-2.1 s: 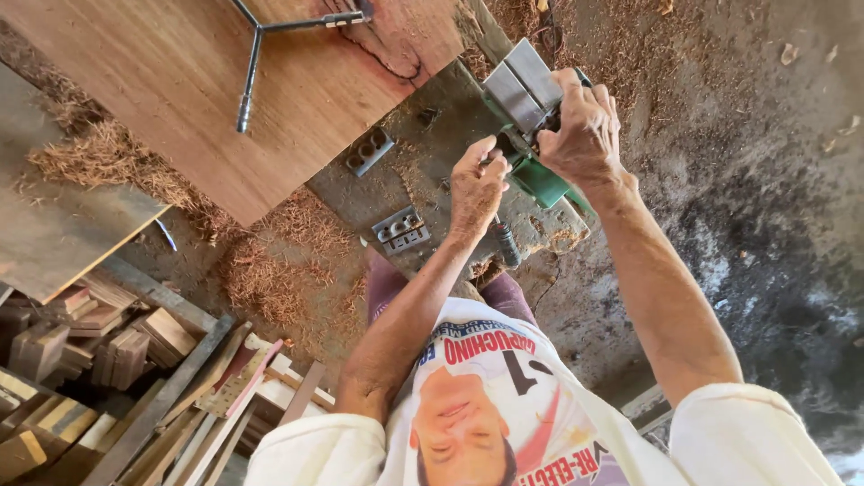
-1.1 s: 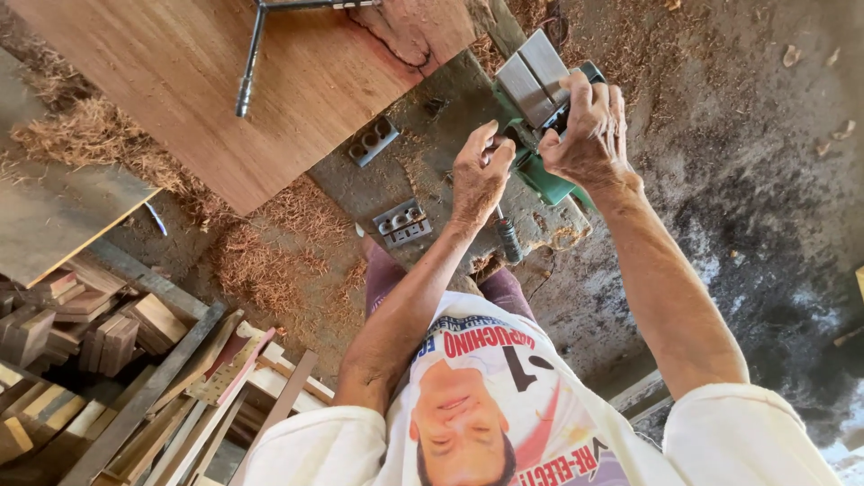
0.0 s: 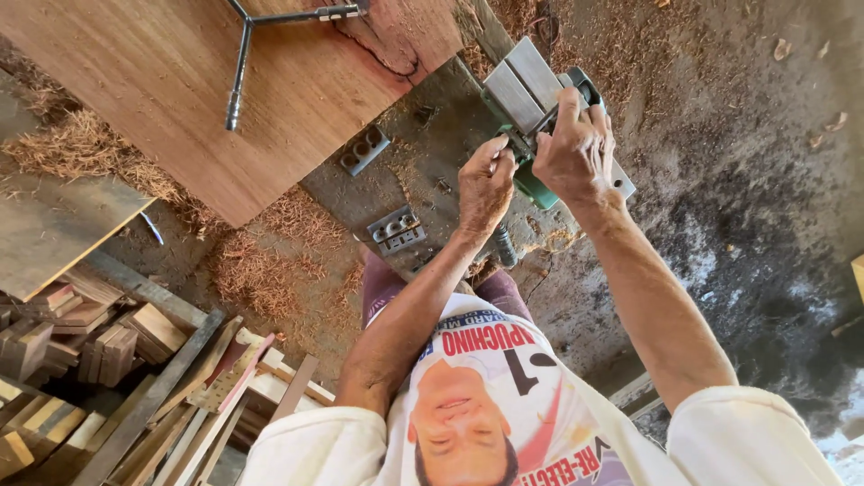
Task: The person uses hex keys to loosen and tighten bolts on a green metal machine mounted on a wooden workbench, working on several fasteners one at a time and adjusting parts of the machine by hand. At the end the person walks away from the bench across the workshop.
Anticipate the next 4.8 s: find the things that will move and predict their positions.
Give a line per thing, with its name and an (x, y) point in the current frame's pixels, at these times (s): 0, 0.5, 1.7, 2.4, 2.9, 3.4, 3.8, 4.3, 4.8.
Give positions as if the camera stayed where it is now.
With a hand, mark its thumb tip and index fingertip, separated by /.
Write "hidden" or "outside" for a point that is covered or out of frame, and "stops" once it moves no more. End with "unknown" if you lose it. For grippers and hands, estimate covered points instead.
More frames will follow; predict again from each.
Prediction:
left hand: (510, 153)/(508, 137) (518, 153)/(510, 136) (529, 139)/(525, 145) (530, 141)/(526, 149) (528, 139)/(524, 148) (531, 136)/(526, 144) (530, 134)/(526, 143) (530, 136)/(525, 145) (537, 138)/(533, 146)
right hand: (546, 135)/(566, 93) (550, 135)/(563, 92) (588, 114)/(589, 90) (561, 121)/(569, 119) (579, 101)/(580, 78) (595, 85)/(594, 83) (560, 128)/(577, 113) stops

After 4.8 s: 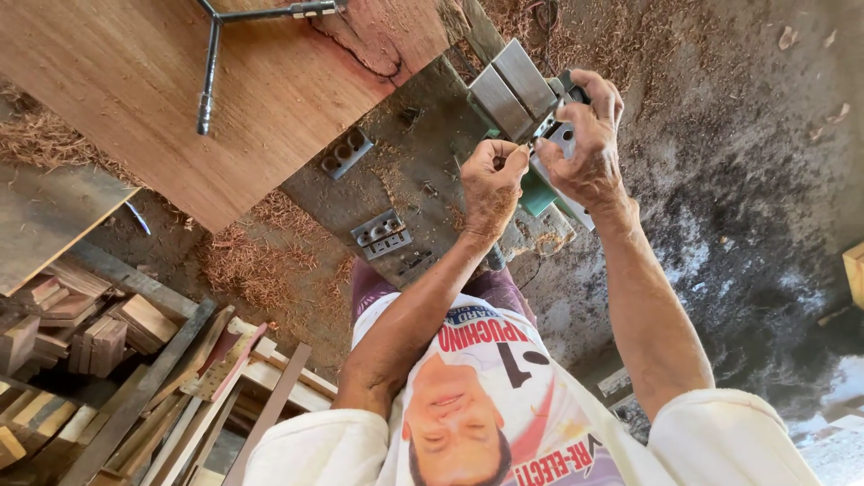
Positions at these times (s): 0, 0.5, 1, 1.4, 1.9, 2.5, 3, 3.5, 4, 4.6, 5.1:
metal blade clamp plate with blade: (543, 128) (434, 182) (337, 89) (326, 88) (342, 92) (328, 135) (337, 177) (381, 215) (335, 158) (335, 101) (341, 98)
dark-handled screwdriver: (494, 257) (494, 257) (494, 257) (463, 231) (434, 287) stops
left hand: (523, 147)/(520, 155) (424, 210)/(419, 217) (299, 106)/(300, 113) (293, 160)/(296, 173) (335, 123)/(311, 86) (309, 129)/(319, 134) (318, 171)/(321, 168) (377, 198)/(379, 209) (330, 165)/(335, 175) (326, 108)/(309, 71) (333, 121)/(323, 84)
right hand: (545, 143)/(560, 121) (446, 190)/(446, 172) (365, 64)/(363, 58) (475, 226)/(474, 228) (528, 286)/(529, 286) (453, 242)/(450, 241) (353, 163)/(349, 167) (394, 162)/(391, 161) (367, 191)/(367, 203) (371, 295)/(380, 290) (413, 290)/(414, 287)

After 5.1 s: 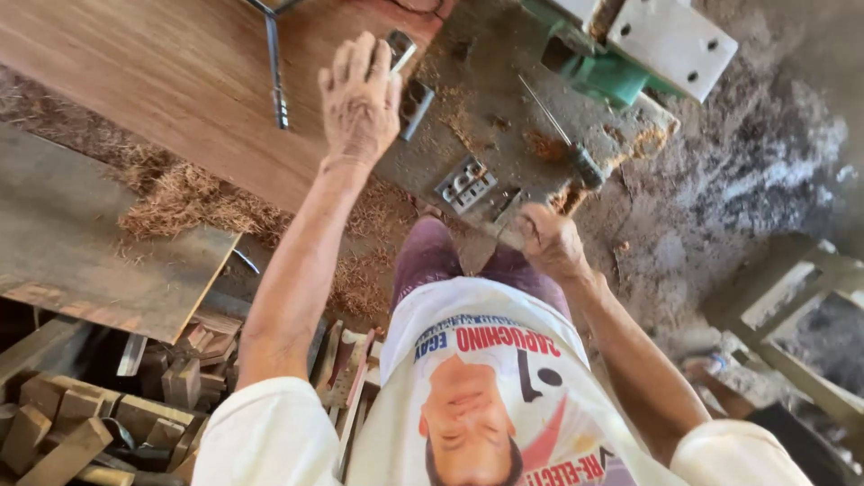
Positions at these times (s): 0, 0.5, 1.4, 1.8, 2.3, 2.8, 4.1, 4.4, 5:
left hand: (397, 78)/(379, 44) (437, 146)/(439, 132) (464, 201)/(448, 212) (443, 198)/(423, 200) (534, 116)/(531, 115) (546, 97)/(540, 93) (577, 79)/(605, 9) (574, 78)/(600, 14) (577, 140)/(576, 107)
right hand: (520, 222)/(520, 220) (530, 230)/(528, 227) (650, 181)/(644, 190) (763, 48)/(747, 59) outside outside outside stops

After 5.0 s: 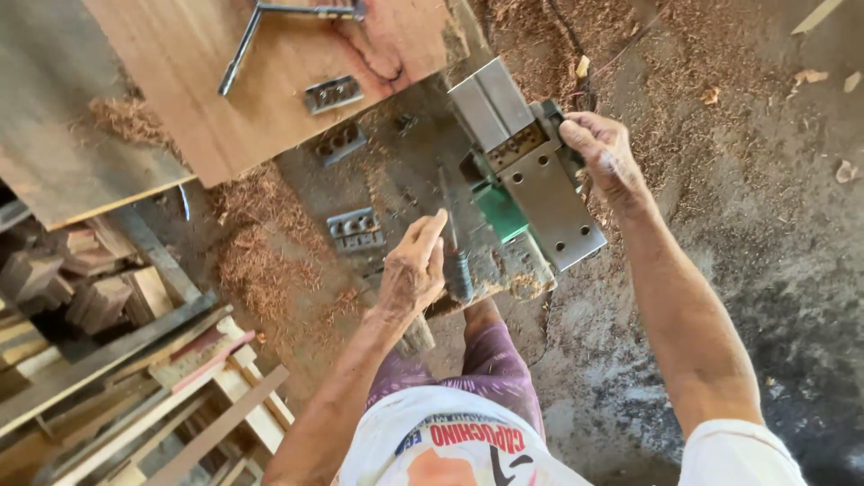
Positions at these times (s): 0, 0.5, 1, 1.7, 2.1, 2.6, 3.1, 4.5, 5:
slotted steel planer blade: (360, 242) (360, 242) (360, 242) (361, 251) (392, 372) (632, 357) (772, 271) outside hidden
left hand: (437, 242)/(443, 213) (370, 321)/(365, 312) (331, 329)/(330, 317) (317, 307)/(317, 295) (381, 370)/(386, 354) (626, 358)/(626, 365) (762, 234)/(761, 247) outside unknown
right hand: (567, 126)/(559, 123) (444, 282)/(444, 293) (385, 246)/(385, 247) (379, 247)/(385, 244) (403, 367)/(412, 369) (663, 353)/(651, 341) (767, 244)/(751, 251) outside unknown

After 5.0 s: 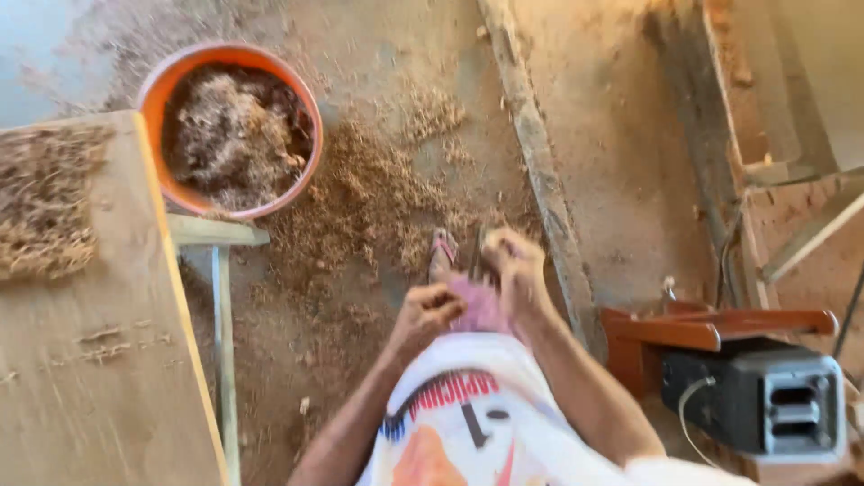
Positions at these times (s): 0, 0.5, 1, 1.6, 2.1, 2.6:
slotted steel planer blade: (479, 254) outside outside hidden hidden hidden
left hand: (455, 298)/(458, 306) outside outside outside outside outside
right hand: (489, 243)/(486, 257) outside outside outside outside outside

